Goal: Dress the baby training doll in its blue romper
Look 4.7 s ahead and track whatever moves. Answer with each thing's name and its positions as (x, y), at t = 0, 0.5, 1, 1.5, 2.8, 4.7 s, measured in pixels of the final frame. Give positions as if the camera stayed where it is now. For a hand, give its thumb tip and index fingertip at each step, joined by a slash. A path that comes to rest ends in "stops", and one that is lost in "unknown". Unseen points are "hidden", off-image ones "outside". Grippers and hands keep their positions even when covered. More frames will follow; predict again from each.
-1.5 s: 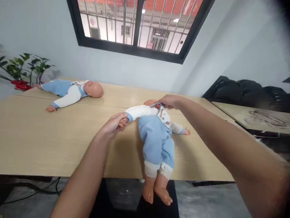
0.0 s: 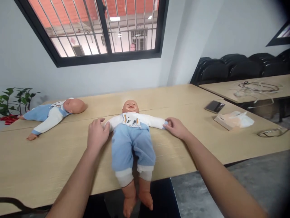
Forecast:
left hand: (110, 123)/(107, 121) (142, 134)/(143, 127) (137, 125)/(144, 119) (142, 121)/(144, 121) (141, 115)/(142, 114) (139, 117)/(142, 117)
right hand: (164, 125)/(165, 122) (164, 129)/(166, 118) (163, 111)/(170, 102) (149, 111)/(152, 102) (158, 110)/(161, 107) unknown

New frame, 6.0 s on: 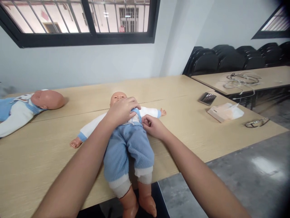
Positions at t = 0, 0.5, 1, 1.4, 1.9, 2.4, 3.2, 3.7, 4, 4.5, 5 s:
baby doll in blue and white romper: (126, 130) (126, 130) (126, 130) (125, 129) (124, 129) (125, 130) (127, 132) (130, 134) (131, 137) stops
left hand: (135, 111)/(140, 109) (136, 117)/(141, 115) (136, 115)/(141, 114) (137, 110)/(136, 110) (133, 108)/(132, 112) (137, 117)/(141, 113) (138, 120)/(143, 119) (144, 121)/(151, 118) (149, 128)/(153, 131) (156, 137)/(158, 140) (160, 137)/(158, 133)
right hand: (141, 124)/(142, 123) (153, 112)/(152, 112) (155, 110)/(162, 106) (141, 109)/(139, 102) (140, 113)/(138, 116) (144, 110)/(142, 112) (148, 112)/(148, 114) (146, 111)/(145, 112) (145, 109)/(146, 112) (152, 107)/(151, 109) (151, 106)/(150, 110)

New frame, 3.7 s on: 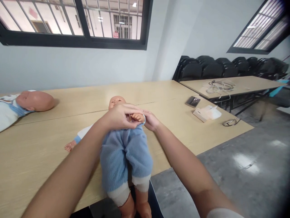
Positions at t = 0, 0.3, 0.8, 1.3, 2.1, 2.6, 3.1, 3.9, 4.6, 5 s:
left hand: (137, 121)/(143, 117) (142, 126)/(146, 129) (148, 135)/(150, 137) (152, 135)/(150, 132) (131, 105)/(130, 97) (124, 97)/(123, 92) (127, 98)/(125, 94) (126, 96)/(123, 93) (146, 119)/(146, 113) (147, 130)/(151, 121)
right hand: (139, 112)/(138, 112) (138, 110)/(139, 113) (145, 107)/(144, 110) (144, 107)/(143, 111) (139, 112)/(135, 116) (136, 116)/(135, 118) (140, 128)/(138, 122) (138, 119)/(137, 119) (154, 129)/(151, 133) (158, 129)/(154, 133)

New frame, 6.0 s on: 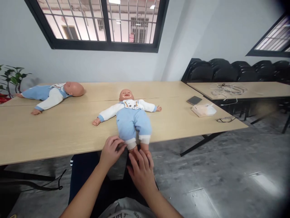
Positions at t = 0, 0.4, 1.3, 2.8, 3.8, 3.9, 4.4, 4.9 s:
left hand: (124, 143)/(123, 141) (126, 149)/(127, 147) (121, 146)/(123, 146) (139, 141)/(138, 143) (125, 162)/(122, 151) (123, 165)/(120, 154) unknown
right hand: (132, 164)/(129, 155) (129, 155)/(135, 141) (127, 150)/(131, 141) (154, 143)/(151, 144) (152, 178)/(147, 173) outside unknown

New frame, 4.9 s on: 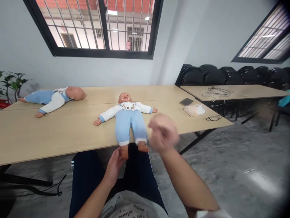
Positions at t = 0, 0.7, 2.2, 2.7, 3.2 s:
baby doll in blue and white romper: (129, 116) (130, 115) (126, 109) (133, 104) (152, 95)
left hand: (117, 150)/(123, 147) (130, 147)/(142, 144) unknown

